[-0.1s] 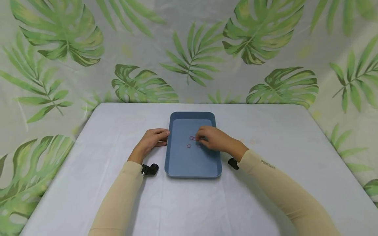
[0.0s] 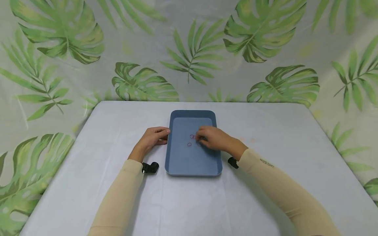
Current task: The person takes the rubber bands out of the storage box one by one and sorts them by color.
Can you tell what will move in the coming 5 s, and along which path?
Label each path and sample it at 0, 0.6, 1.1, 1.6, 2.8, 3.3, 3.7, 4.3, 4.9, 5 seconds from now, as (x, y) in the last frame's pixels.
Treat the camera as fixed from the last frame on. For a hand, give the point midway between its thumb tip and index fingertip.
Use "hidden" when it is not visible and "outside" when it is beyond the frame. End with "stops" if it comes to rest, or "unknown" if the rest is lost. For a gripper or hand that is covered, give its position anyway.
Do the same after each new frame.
red rubber band: (200, 144) (200, 144) (199, 143) (198, 138) (232, 132) (236, 142) (233, 145) (230, 147) stops
right hand: (201, 141) (202, 143) (203, 143) (200, 138) (233, 132) (238, 141) (236, 145) (233, 148) stops

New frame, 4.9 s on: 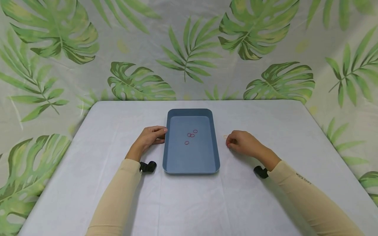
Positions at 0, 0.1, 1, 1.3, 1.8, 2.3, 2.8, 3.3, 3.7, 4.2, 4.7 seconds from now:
red rubber band: (195, 131) (195, 131) (195, 131) (195, 131) (195, 131) (195, 131) (195, 131) (195, 130) (194, 125) (201, 123) (231, 127)
right hand: (230, 145) (230, 146) (226, 136) (222, 128) (204, 121) (198, 125) (198, 129) (198, 130) (197, 127) (203, 125) (232, 129)

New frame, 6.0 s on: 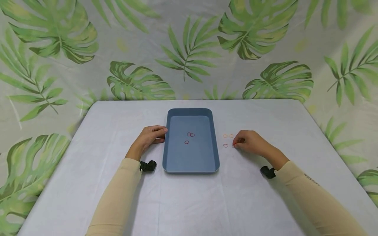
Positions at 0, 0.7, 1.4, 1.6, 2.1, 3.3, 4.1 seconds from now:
right hand: (237, 146) (236, 145) (235, 132) (228, 126) (212, 122) (195, 131) (195, 133)

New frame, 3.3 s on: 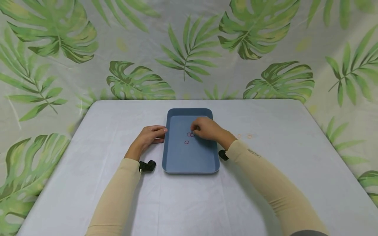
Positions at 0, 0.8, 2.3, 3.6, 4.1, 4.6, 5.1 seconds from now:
red rubber band: (192, 135) (192, 135) (199, 129) (246, 138) (242, 144) stops
right hand: (195, 131) (195, 133) (201, 129) (248, 139) (244, 143) stops

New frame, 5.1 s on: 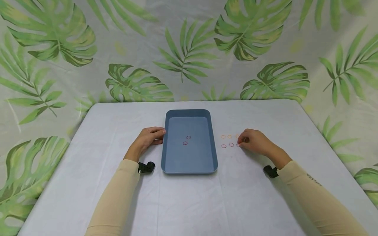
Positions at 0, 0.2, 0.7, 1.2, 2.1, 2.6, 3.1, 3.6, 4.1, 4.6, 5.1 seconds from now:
red rubber band: (188, 138) (188, 138) (188, 138) (188, 138) (188, 138) (188, 138) (188, 137) (188, 136) (189, 130) (200, 124) (226, 127)
right hand: (241, 144) (242, 142) (230, 132) (210, 124) (189, 129) (191, 135) (191, 136) (192, 137) (192, 130) (202, 126) (228, 129)

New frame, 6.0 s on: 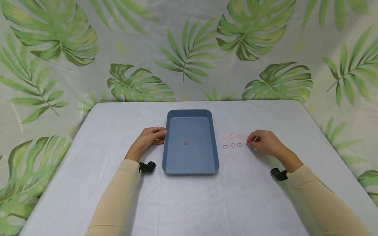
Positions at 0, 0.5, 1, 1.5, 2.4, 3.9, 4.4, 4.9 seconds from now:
right hand: (250, 144) (249, 145) (248, 145) (248, 145) (226, 127) (187, 140) stops

